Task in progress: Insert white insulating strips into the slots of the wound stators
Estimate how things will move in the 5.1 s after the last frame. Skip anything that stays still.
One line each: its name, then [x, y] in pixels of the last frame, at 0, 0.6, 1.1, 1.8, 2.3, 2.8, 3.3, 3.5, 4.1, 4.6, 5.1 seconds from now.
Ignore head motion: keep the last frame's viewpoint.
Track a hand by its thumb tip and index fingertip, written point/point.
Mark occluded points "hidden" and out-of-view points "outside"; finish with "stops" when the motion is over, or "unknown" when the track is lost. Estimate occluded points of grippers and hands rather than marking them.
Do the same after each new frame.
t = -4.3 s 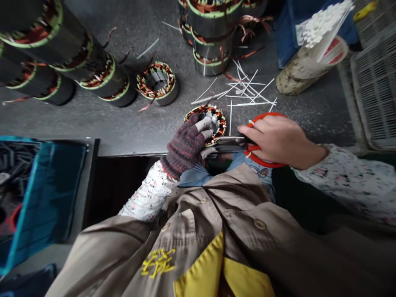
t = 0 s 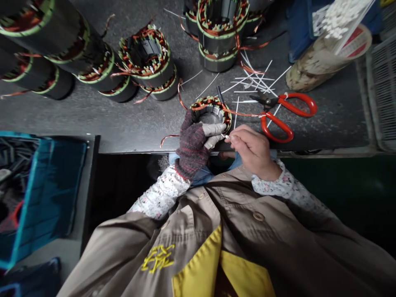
copper-wound stator: [210, 118] [210, 118] [210, 118] [212, 119] [224, 124] [224, 122] [220, 124] [213, 120] stops
white plastic strip: [225, 137] [226, 136] [230, 139] [234, 139] [235, 106] [257, 108] [243, 91] [237, 84] [238, 82] [241, 85] [241, 87]
white plastic strip: hidden hidden hidden hidden hidden hidden [342, 36] [345, 61] [237, 138] [230, 135] [240, 141]
left hand: [221, 133]/[224, 130] [222, 136]/[227, 129] [224, 137]/[228, 130] [228, 140]/[224, 113] [233, 150]/[237, 126] unknown
right hand: [231, 137]/[226, 146] [227, 135]/[230, 144] [233, 137]/[243, 149] [256, 139]/[253, 155] [232, 140]/[230, 135] [232, 140]/[236, 142] [335, 40]/[334, 45] [334, 72]/[329, 70] [245, 147]/[242, 154] [234, 135]/[235, 144] [243, 141]/[247, 156]

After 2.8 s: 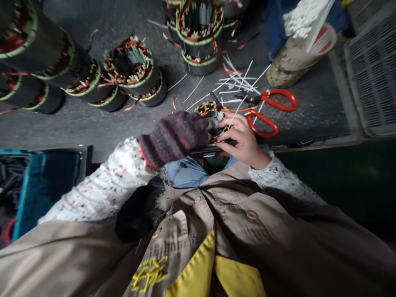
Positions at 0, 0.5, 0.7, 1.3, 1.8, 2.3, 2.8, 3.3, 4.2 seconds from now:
copper-wound stator: [210, 123] [207, 126] [200, 122] [199, 121] [200, 122] [200, 124] [208, 123] [216, 124] [204, 121]
white plastic strip: [239, 107] [224, 93] [217, 87] [217, 85] [220, 88] [220, 89] [232, 93] [242, 82] [205, 74]
white plastic strip: hidden [308, 36] [307, 60] [223, 137] [217, 135] [223, 140] [234, 128] [227, 115] hidden
right hand: [220, 139]/[224, 141] [302, 41]/[302, 45] [300, 70]/[296, 68] [231, 145]/[230, 152] [220, 135]/[222, 143] [225, 140]/[232, 153] [246, 115]/[249, 135] [229, 143]/[220, 139] [321, 34]/[329, 42]

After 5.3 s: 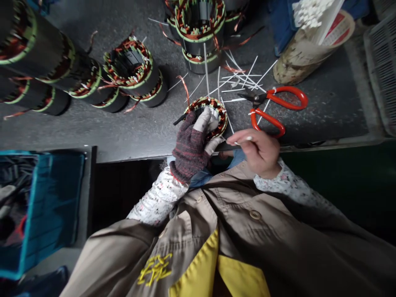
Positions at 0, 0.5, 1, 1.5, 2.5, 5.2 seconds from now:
copper-wound stator: hidden [207, 119] [206, 120] [204, 119] [212, 124] [112, 41]
white plastic strip: hidden [207, 71] [206, 73] [207, 68] [225, 77] hidden
white plastic strip: hidden [219, 84] [218, 85] [220, 83] [235, 93] hidden
white plastic strip: [236, 142] [239, 151] [228, 139] [224, 136] [226, 128] hidden
right hand: [242, 143]/[234, 146] [255, 165]/[251, 171] [230, 139]/[229, 145] [225, 134]/[228, 144] [247, 108]/[236, 129] [259, 115]/[260, 102]

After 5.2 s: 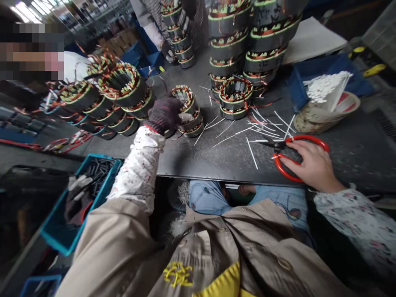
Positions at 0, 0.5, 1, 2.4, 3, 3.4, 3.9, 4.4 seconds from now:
copper-wound stator: [235, 93] [236, 89] [236, 123] [227, 151] [228, 154] [228, 153] [227, 155] [230, 153]
white plastic strip: hidden hidden hidden [256, 143] [237, 162] [247, 167] [241, 170] hidden
left hand: [196, 114]/[183, 110] [246, 104]/[239, 93] [242, 149]/[239, 138] [238, 164]/[235, 157] [239, 175]/[234, 157] [235, 172]/[228, 153] [235, 173]/[232, 158] [242, 173]/[241, 164]
right hand: [282, 155]/[284, 144] [283, 154]/[284, 148] [288, 153]/[286, 148] [257, 146]/[249, 138] [236, 167]/[246, 170] [248, 165]/[252, 168] [240, 168]/[246, 170] unknown

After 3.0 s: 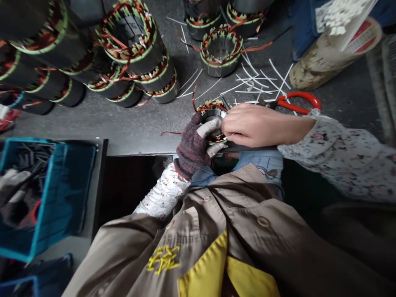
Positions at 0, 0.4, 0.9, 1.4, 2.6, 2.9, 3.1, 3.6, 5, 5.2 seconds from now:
copper-wound stator: [212, 122] [211, 120] [211, 123] [214, 121] [216, 119] [215, 119] [214, 120] [216, 118] [224, 120] [223, 119]
white plastic strip: [223, 132] [234, 136] [227, 140] hidden [229, 135] [232, 139] [230, 138] [238, 140] [245, 120] [253, 106]
left hand: [226, 146]/[220, 125] [221, 143]/[213, 121] [221, 145]/[216, 127] [228, 144]/[227, 134] [229, 137]/[230, 131] [229, 139]/[230, 133] [229, 139]/[231, 132] [229, 137]/[232, 131] [217, 143]/[223, 134] unknown
right hand: [222, 138]/[233, 140] [235, 134]/[240, 137] [226, 138]/[232, 140] unknown

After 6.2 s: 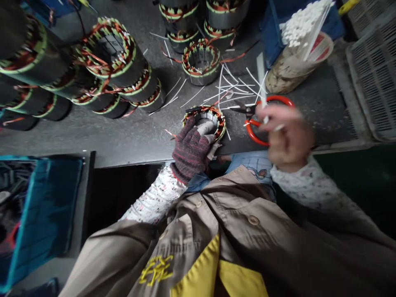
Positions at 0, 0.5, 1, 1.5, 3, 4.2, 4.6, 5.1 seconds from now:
copper-wound stator: [204, 126] [204, 127] [204, 127] [204, 126] [215, 128] [207, 126] stops
white plastic strip: [220, 87] [218, 86] [219, 86] [221, 84] [229, 82] [201, 80] stops
white plastic strip: [263, 89] [223, 145] [224, 141] [220, 140] [231, 114] [213, 93] stops
white plastic strip: hidden hidden hidden hidden hidden [234, 152] [235, 153] [240, 163]
left hand: [218, 144]/[215, 141] [221, 144]/[216, 119] [220, 143]/[214, 117] [218, 139]/[221, 134] [205, 145]/[212, 138] [226, 146]/[220, 122] stops
right hand: [273, 128]/[256, 128] [238, 156]/[234, 162] [232, 151]/[231, 156] [222, 139]/[223, 148] [227, 146]/[218, 142] [248, 169]/[246, 174] [247, 159]/[246, 169] [236, 159]/[239, 157]

